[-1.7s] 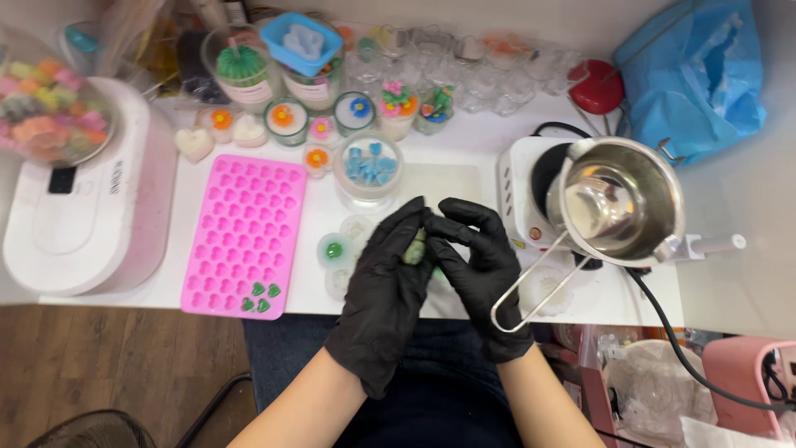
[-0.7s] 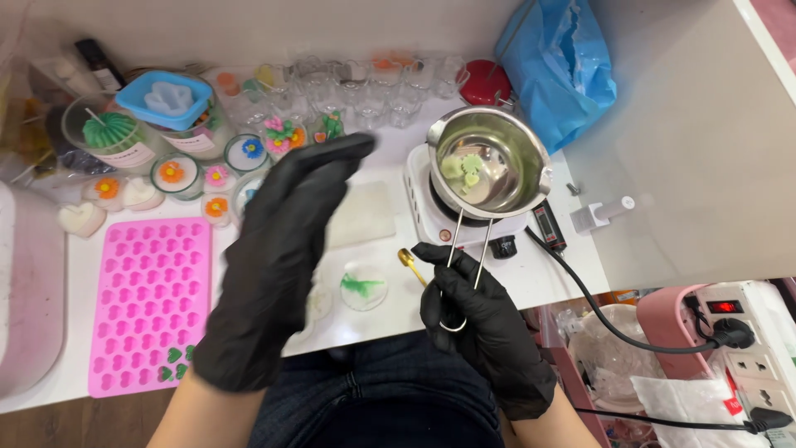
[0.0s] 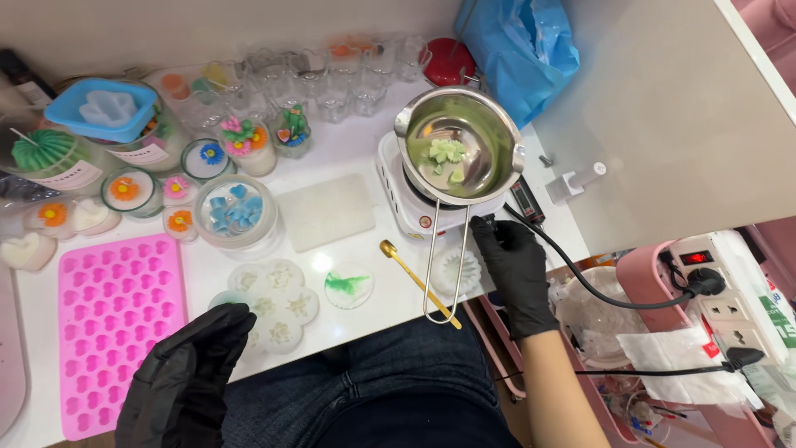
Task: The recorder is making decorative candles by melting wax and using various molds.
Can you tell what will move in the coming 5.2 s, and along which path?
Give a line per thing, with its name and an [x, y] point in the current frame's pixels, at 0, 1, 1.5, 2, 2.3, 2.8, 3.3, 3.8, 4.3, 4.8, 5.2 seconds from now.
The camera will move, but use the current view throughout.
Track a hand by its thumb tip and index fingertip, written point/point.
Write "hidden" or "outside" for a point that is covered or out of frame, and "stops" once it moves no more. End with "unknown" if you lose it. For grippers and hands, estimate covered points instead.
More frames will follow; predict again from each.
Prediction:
clear plastic jar of colorful wax shapes: outside outside outside outside outside [331, 412] [323, 430] [347, 434] [334, 446] [369, 399] [363, 384]
small yellow-green wax heart: hidden hidden hidden hidden hidden hidden hidden hidden hidden [457, 372] [526, 174]
left hand: [197, 323]/[227, 311] outside outside outside outside outside/[272, 392] [242, 409]/[304, 370] [270, 408]/[319, 352] [259, 415]/[324, 347] [284, 360]/[341, 325] [353, 256]/[403, 240]
right hand: [477, 226]/[485, 235] [494, 227]/[494, 219] unknown

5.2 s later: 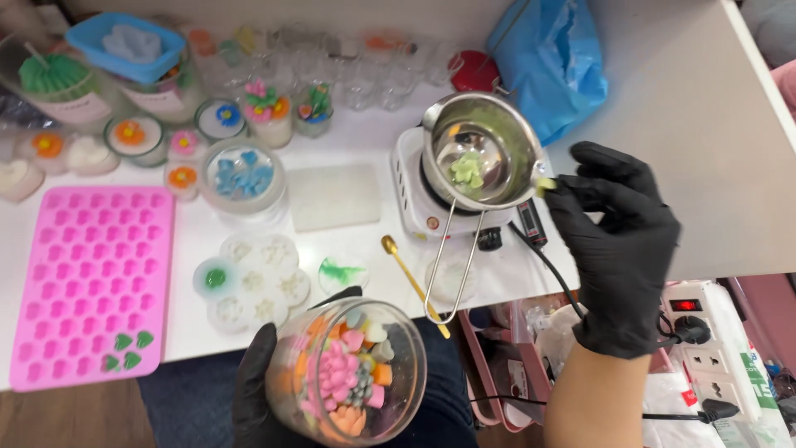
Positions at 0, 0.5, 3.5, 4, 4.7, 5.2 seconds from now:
clear plastic jar of colorful wax shapes: [346, 371] [348, 366] [403, 364] [371, 342] [383, 347] [381, 371]
small yellow-green wax heart: hidden hidden hidden [334, 359] [357, 385] [336, 393]
left hand: [358, 238]/[407, 233] [378, 231]/[416, 229] [291, 307]/[368, 298] [269, 307]/[352, 294] [319, 336]/[347, 299] [307, 324]/[362, 300]
right hand: [554, 194]/[569, 174] [568, 152]/[568, 136] [481, 305]/[443, 269] [436, 343]/[403, 307] [404, 368]/[367, 341] [303, 430]/[305, 409]

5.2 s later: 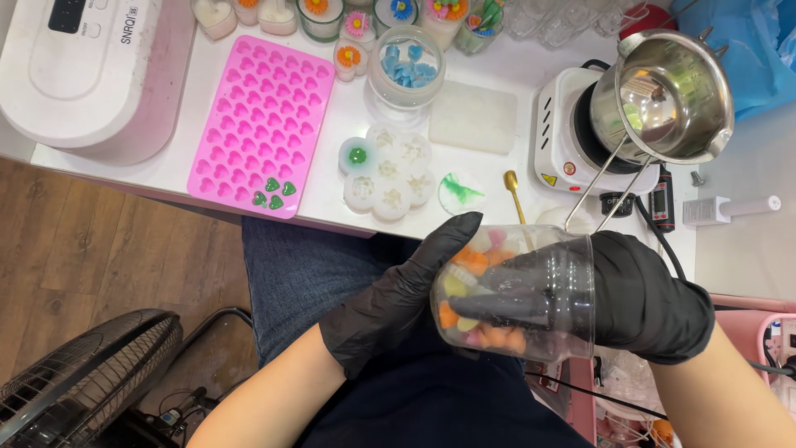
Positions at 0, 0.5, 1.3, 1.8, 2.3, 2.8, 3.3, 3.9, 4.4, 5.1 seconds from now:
clear plastic jar of colorful wax shapes: [512, 291] [506, 281] [502, 284] [500, 282] [455, 248] [454, 256] [495, 258] [481, 246] [493, 258] [478, 251]
small yellow-green wax heart: [469, 293] [454, 291] [456, 303] [463, 290] [539, 249] hidden hidden hidden hidden hidden
left hand: [463, 222]/[500, 225] [449, 212]/[501, 235] [440, 210]/[485, 226] [435, 213]/[490, 228] [392, 181]/[456, 197] [384, 196]/[440, 209] [435, 205]/[462, 190] [404, 180]/[455, 190] [422, 211]/[468, 204] [435, 235]/[450, 159]
right hand: [452, 306]/[440, 295] [458, 287]/[443, 304] [484, 336]/[466, 307] [488, 322]/[485, 283] [560, 268]/[573, 234] [695, 156]/[710, 155] [507, 296]/[496, 257] [542, 240]/[541, 200] [520, 283]/[504, 227] [503, 263]/[503, 204]

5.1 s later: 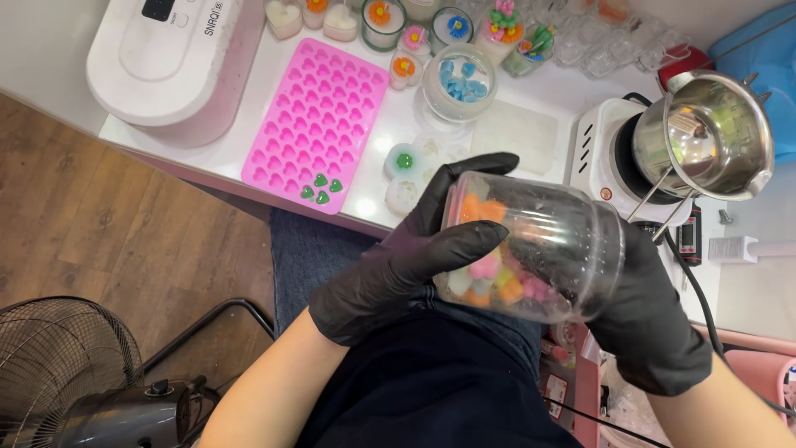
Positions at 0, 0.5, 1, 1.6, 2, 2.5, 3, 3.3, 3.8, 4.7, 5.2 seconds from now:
clear plastic jar of colorful wax shapes: [529, 246] [519, 246] [520, 247] [492, 238] [490, 250] [543, 260] [538, 258] [534, 256] [535, 260] [542, 252] [488, 222]
small yellow-green wax heart: hidden hidden [499, 265] [727, 213] hidden hidden hidden hidden hidden hidden hidden
left hand: [494, 225]/[503, 160] [473, 198]/[504, 181] [465, 192]/[495, 194] [437, 174]/[488, 191] [435, 183]/[471, 198] [484, 201]/[524, 191] [485, 198]/[523, 192] [482, 196]/[524, 191] [482, 197]/[526, 197] [492, 248]/[512, 208] [434, 175]/[486, 181]
right hand: [538, 266]/[539, 211] [529, 291]/[530, 219] [569, 235]/[535, 220] [710, 212]/[717, 199] [786, 132]/outside [582, 277]/[530, 260] [526, 307]/[520, 263] [549, 307]/[544, 252] [556, 303]/[535, 259] [550, 288]/[541, 251] [611, 246]/[606, 222]

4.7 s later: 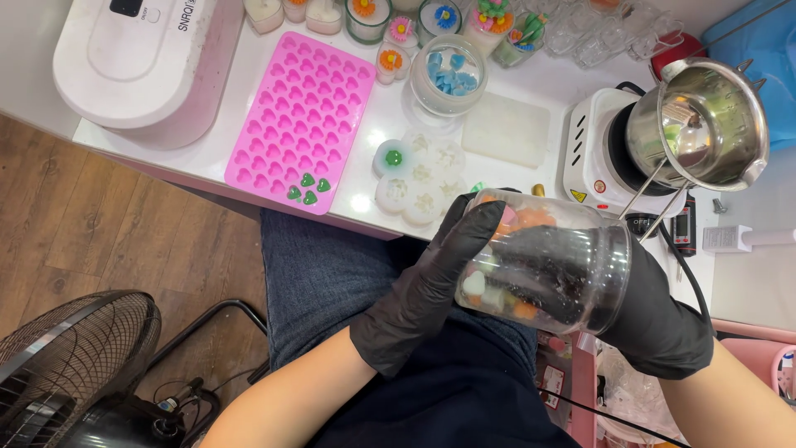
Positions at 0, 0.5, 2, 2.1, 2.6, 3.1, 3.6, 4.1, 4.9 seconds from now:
clear plastic jar of colorful wax shapes: [542, 261] [486, 230] [530, 263] [527, 267] [526, 265] [541, 270] [534, 266] [542, 268] [551, 262]
small yellow-green wax heart: hidden hidden hidden hidden hidden [467, 264] [464, 257] [474, 266] [485, 272]
left hand: [491, 257]/[511, 216] [430, 184]/[483, 187] [517, 312]/[501, 163] [509, 303]/[504, 178] [498, 333]/[488, 163] [509, 339]/[491, 178] [512, 325]/[494, 170] [525, 333]/[505, 176] [528, 342]/[503, 173]
right hand: [551, 293]/[540, 256] [612, 252]/[606, 228] [584, 323]/[557, 303] [587, 324]/[557, 307] [594, 341]/[578, 315] [538, 315]/[532, 256] [539, 322]/[545, 274] [558, 313]/[549, 256] [525, 306]/[504, 265]

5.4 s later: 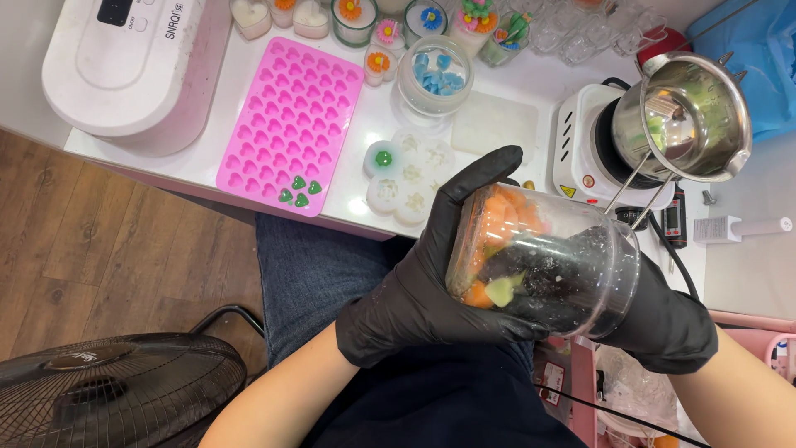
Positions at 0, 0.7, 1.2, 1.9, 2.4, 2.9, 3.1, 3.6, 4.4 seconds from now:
clear plastic jar of colorful wax shapes: [542, 260] [523, 267] [497, 231] [538, 224] [524, 228] [507, 224] [508, 232] [461, 183] [481, 221]
small yellow-green wax heart: [500, 291] [541, 297] hidden hidden hidden hidden hidden hidden hidden
left hand: [535, 342]/[498, 168] [515, 321]/[488, 172] [432, 213]/[468, 174] [486, 278]/[465, 138] [531, 320]/[448, 143] [525, 329]/[448, 153] [520, 349]/[454, 158] [450, 212]/[448, 171] [423, 190]/[471, 176]
right hand: [531, 306]/[514, 248] [573, 316]/[575, 266] [728, 155]/[758, 119] [564, 260]/[553, 201] [550, 232]/[542, 210] [544, 262]/[523, 224] [515, 269]/[511, 221] [504, 196]/[484, 164] [498, 238]/[470, 195]

